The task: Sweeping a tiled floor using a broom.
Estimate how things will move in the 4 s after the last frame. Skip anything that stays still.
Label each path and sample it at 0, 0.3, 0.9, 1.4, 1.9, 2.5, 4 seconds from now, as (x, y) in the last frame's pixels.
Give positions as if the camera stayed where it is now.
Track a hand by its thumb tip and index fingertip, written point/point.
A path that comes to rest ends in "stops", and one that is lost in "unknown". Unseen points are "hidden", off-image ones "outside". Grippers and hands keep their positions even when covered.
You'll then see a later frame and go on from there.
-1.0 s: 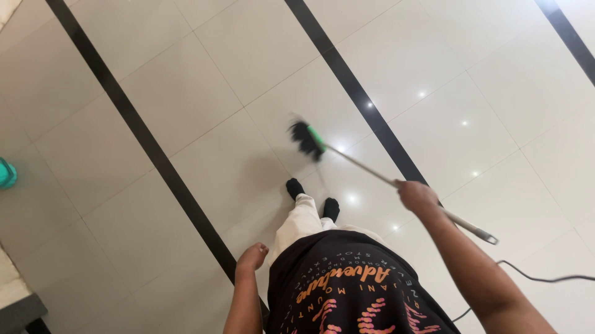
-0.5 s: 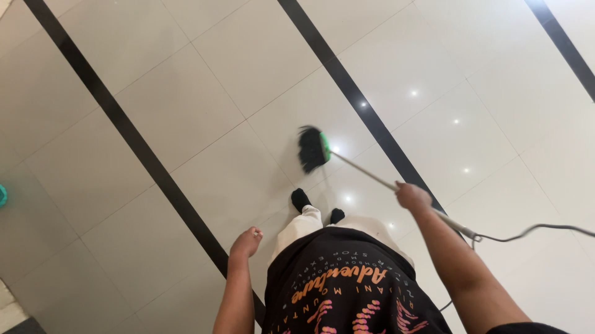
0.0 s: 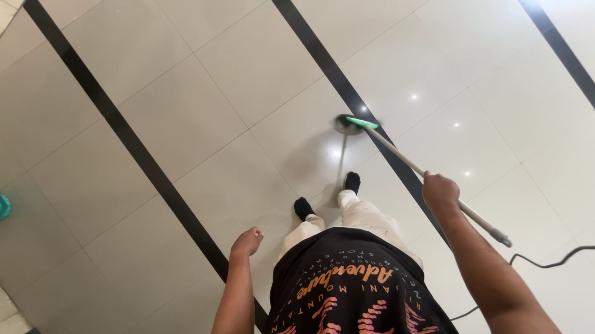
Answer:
green broom with black bristles and long handle: (406, 161) (364, 165) (440, 109) (377, 109) (366, 93) (418, 76) (409, 83)
left hand: (262, 233)/(259, 235) (276, 225)/(272, 227) (325, 200)/(321, 201) (317, 199)/(312, 202) (292, 185)/(288, 189) (277, 131)/(273, 133) (288, 133)/(285, 136)
right hand: (432, 182)/(429, 172) (391, 176)/(384, 166) (468, 124)/(469, 126) (403, 113)/(400, 114) (387, 100)/(385, 103) (448, 89)/(439, 84) (439, 95)/(436, 87)

